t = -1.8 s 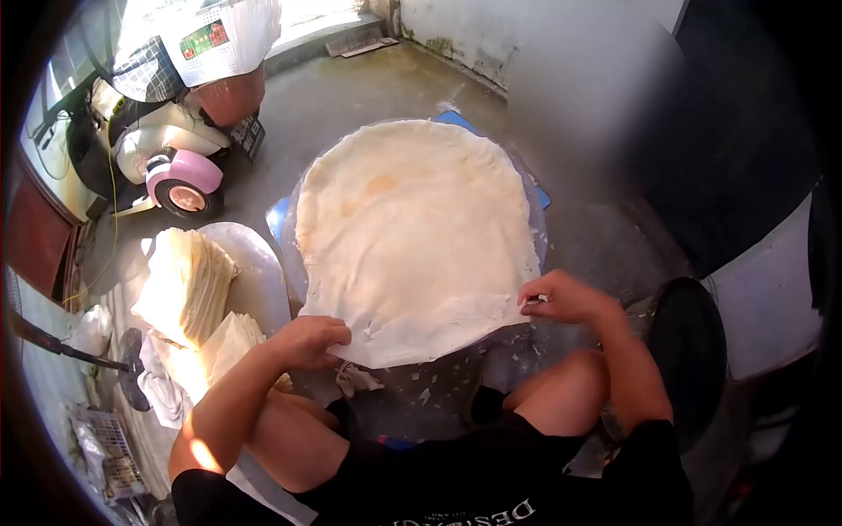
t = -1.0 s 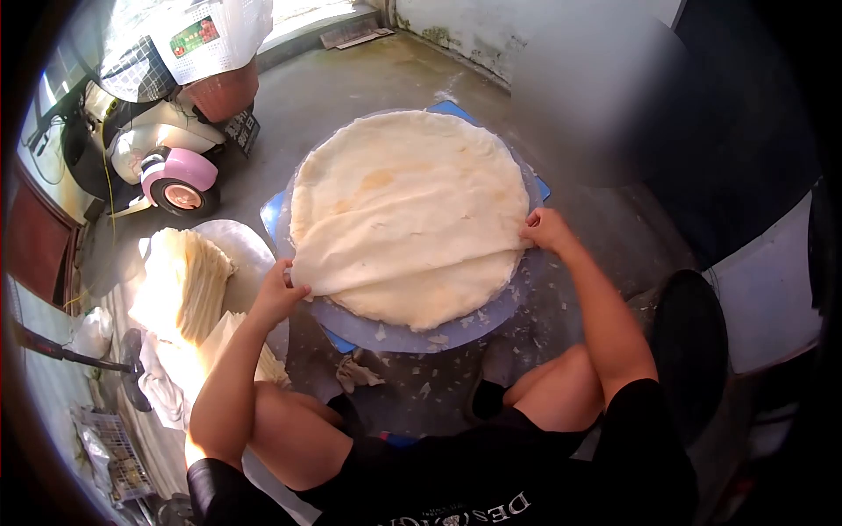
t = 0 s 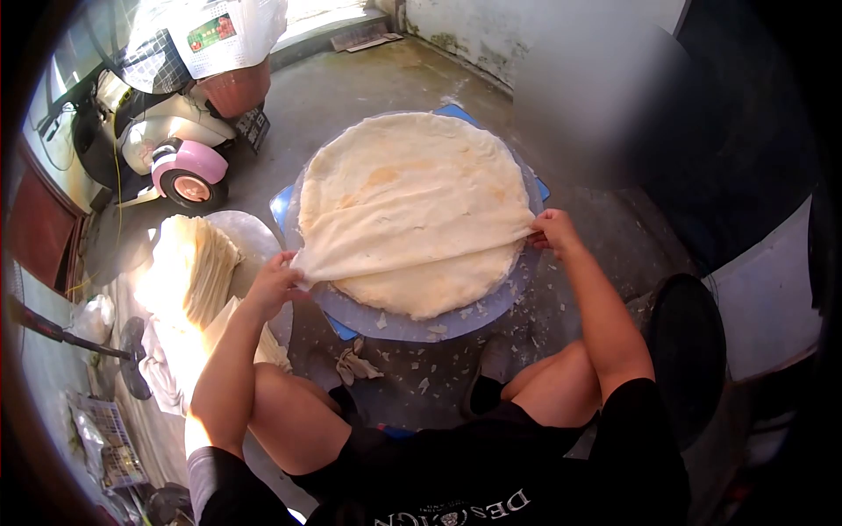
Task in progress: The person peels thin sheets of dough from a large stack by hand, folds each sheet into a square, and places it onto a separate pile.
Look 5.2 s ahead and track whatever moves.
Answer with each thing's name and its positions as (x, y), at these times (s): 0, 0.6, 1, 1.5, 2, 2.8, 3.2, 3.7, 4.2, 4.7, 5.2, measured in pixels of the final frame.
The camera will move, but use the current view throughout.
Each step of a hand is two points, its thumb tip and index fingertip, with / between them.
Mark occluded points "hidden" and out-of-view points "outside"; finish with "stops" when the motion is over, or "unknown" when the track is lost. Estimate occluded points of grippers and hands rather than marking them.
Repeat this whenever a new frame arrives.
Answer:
thin pale dough sheet: (413, 231) (408, 209) (406, 166) (415, 240) (423, 235) (391, 235) (385, 235) (385, 234) (387, 237) (416, 233) (439, 225)
left hand: (301, 274)/(301, 257) (245, 157)/(255, 143) (267, 212)/(267, 190) (305, 289)/(307, 266) (362, 273)/(371, 236) (453, 289)/(447, 264) (452, 297)/(445, 272) (421, 288)/(412, 277) (316, 283)/(321, 292) (334, 253)/(333, 259) (439, 247)/(436, 231)
right hand: (528, 225)/(532, 223) (563, 106)/(558, 101) (557, 177)/(556, 167) (540, 246)/(537, 239) (540, 234)/(536, 229) (470, 186)/(454, 180) (457, 179)/(457, 179) (436, 210)/(442, 186) (409, 263)/(416, 223) (379, 319)/(396, 279) (414, 308)/(415, 298)

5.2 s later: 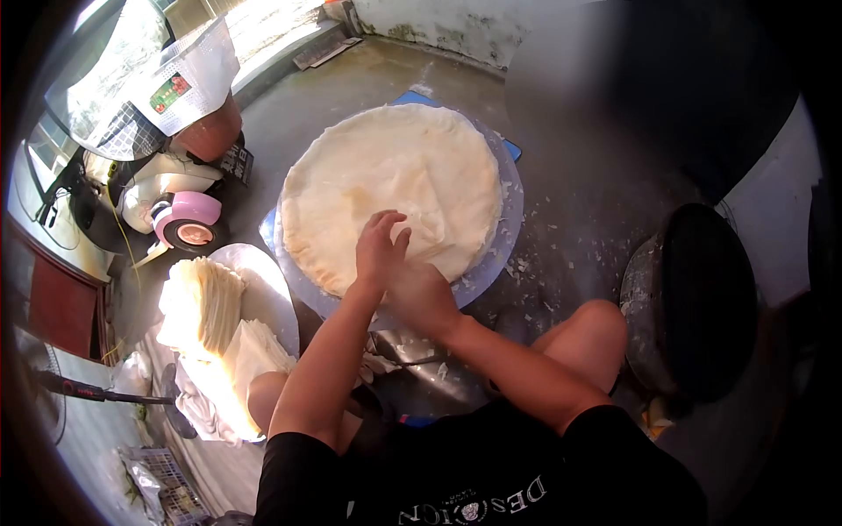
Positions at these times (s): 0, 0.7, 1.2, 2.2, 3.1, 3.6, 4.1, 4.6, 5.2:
thin pale dough sheet: (400, 210) (396, 218) (392, 219) (194, 370) (244, 362) stops
left hand: (407, 232)/(401, 217) (371, 206)/(352, 179) (329, 246)/(320, 224) (180, 418)/(187, 393) (222, 424)/(208, 414) (291, 256)/(292, 237) (319, 231)/(323, 220) (329, 249)/(332, 239) (327, 256)/(332, 245)
right hand: (393, 296)/(393, 286) (430, 231)/(443, 221) (432, 232)/(444, 222) (173, 324)/(174, 326) (275, 294)/(273, 279) (485, 172)/(489, 156) (482, 151)/(483, 135) (477, 144)/(478, 136) (471, 140)/(469, 137)

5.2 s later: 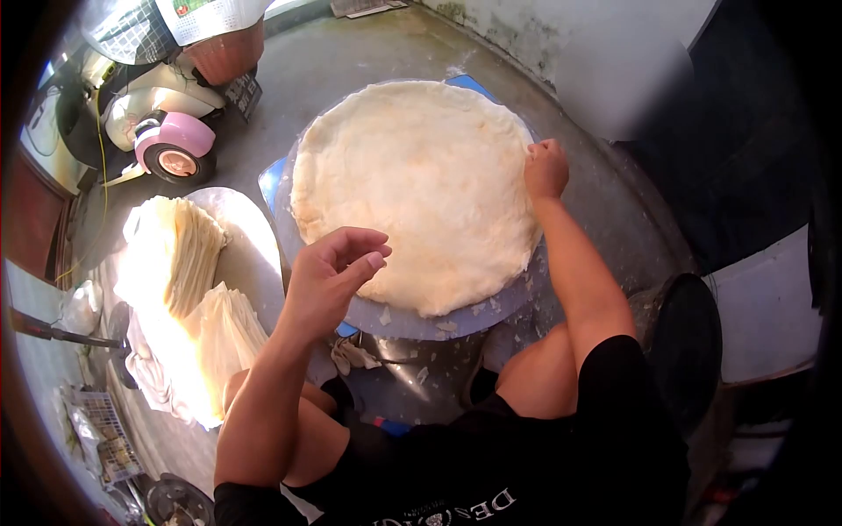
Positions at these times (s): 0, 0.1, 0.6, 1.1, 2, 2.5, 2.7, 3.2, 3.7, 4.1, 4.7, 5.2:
thin dough sheet with small holes: (418, 195) (418, 195) (416, 192) (412, 193) (399, 191) (371, 209) (336, 238) (360, 221) outside (427, 212) (421, 212) (404, 211)
left hand: (379, 257)/(383, 241) (381, 258)/(384, 243) (388, 265)/(391, 250) (389, 268)/(391, 254) (318, 205)/(305, 181) (248, 219)/(249, 211) (172, 221)/(169, 212) (139, 78)/(142, 86) outside (351, 292)/(352, 285) (407, 334)/(411, 316) (410, 333)/(416, 312)
right hand: (531, 153)/(530, 149) (527, 155)/(527, 151) (505, 146)/(510, 141) (502, 152)/(504, 139) (360, 282)/(343, 263) (376, 352)/(340, 330) (396, 378)/(348, 353) outside (681, 14)/(668, 15) (535, 260)/(529, 256) (466, 321)/(464, 307) (459, 321)/(456, 315)

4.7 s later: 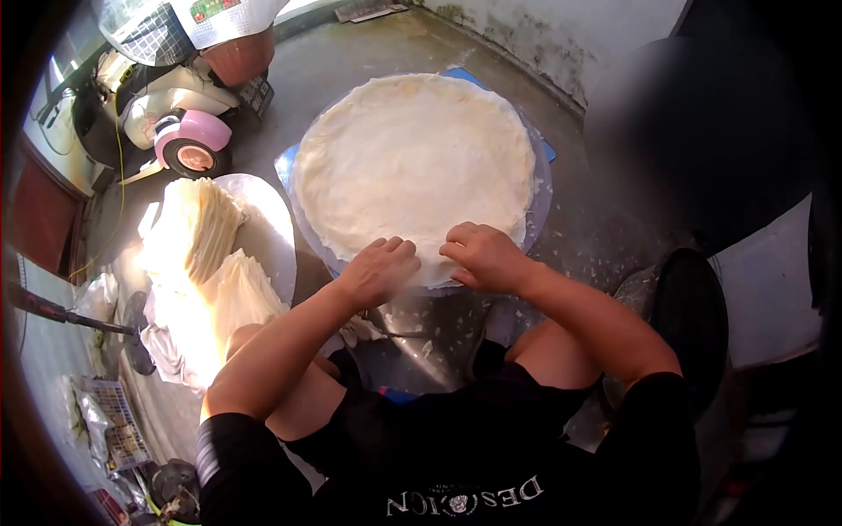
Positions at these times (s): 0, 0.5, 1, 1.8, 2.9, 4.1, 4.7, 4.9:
thin dough sheet with small holes: (416, 178) (399, 175) (395, 177) (395, 177) (402, 167) (395, 162) (388, 156) (389, 154)
left hand: (406, 288)/(409, 269) (408, 286)/(413, 264) (146, 235)/(137, 233) (149, 262)/(152, 262) (422, 273)/(431, 252) (412, 261)/(422, 244) (391, 242)/(391, 224) (381, 244)/(382, 228)
right hand: (457, 271)/(454, 256) (451, 272)/(448, 265) (456, 267)/(454, 263) (451, 259)/(456, 258) (441, 234)/(445, 235) (397, 207)/(390, 200) (386, 187)/(365, 174) (360, 205)/(341, 203)

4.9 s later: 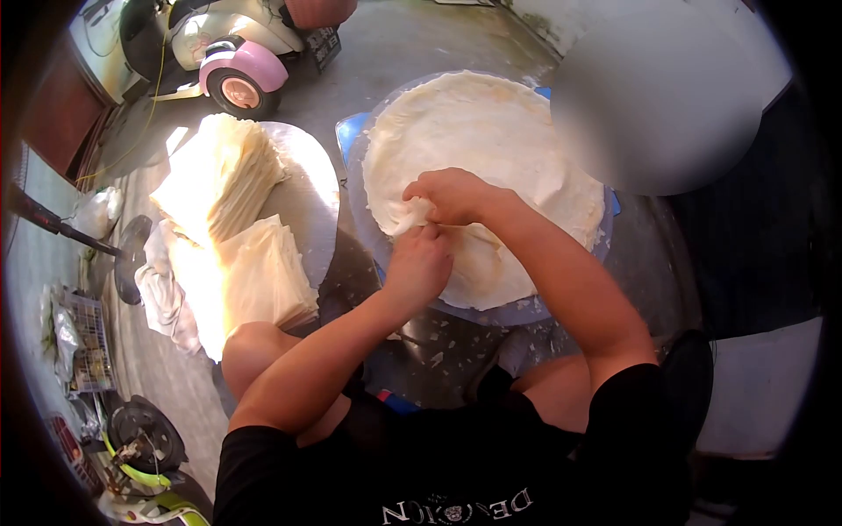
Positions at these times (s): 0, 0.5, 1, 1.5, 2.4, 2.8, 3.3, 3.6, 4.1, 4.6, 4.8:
thin dough sheet with small holes: (482, 164) (479, 176) (484, 185) (471, 179) (484, 187) (485, 185) (493, 178) (531, 170) (598, 179) (661, 224) (677, 233)
left hand: (445, 258)/(450, 241) (430, 222)/(418, 192) (409, 178)/(395, 171) (383, 183)/(378, 180) (401, 163)/(401, 132) (426, 148)/(431, 133) (418, 144)/(425, 126) stops
right hand: (433, 209)/(411, 199) (500, 155)/(495, 152) (426, 166)/(434, 165) (502, 138)/(495, 137) (524, 124)/(524, 131) (457, 145)/(456, 120) (532, 91)/(529, 93) (612, 124)/(607, 122) (693, 163)/(687, 159) (754, 217)/(749, 213) (771, 241)/(767, 236)

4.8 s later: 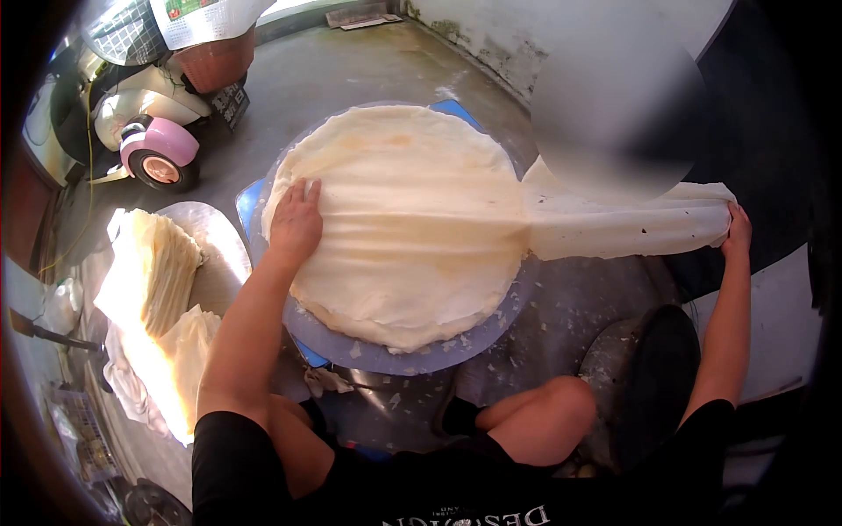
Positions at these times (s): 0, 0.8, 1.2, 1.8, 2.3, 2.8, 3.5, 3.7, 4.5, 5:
thin dough sheet with small holes: (621, 217) (777, 265) (720, 355) (515, 281) (386, 222) (405, 305) (408, 257) (413, 253) (411, 255) (405, 255)
left hand: (307, 209)/(315, 181) (494, 264)/(488, 217) (586, 322)/(579, 297) (271, 183)/(308, 165) (228, 378)/(212, 378) (324, 420)/(323, 412) (338, 323)/(341, 289) (318, 317)/(315, 293) (268, 286)/(267, 287) (261, 279)/(264, 279)

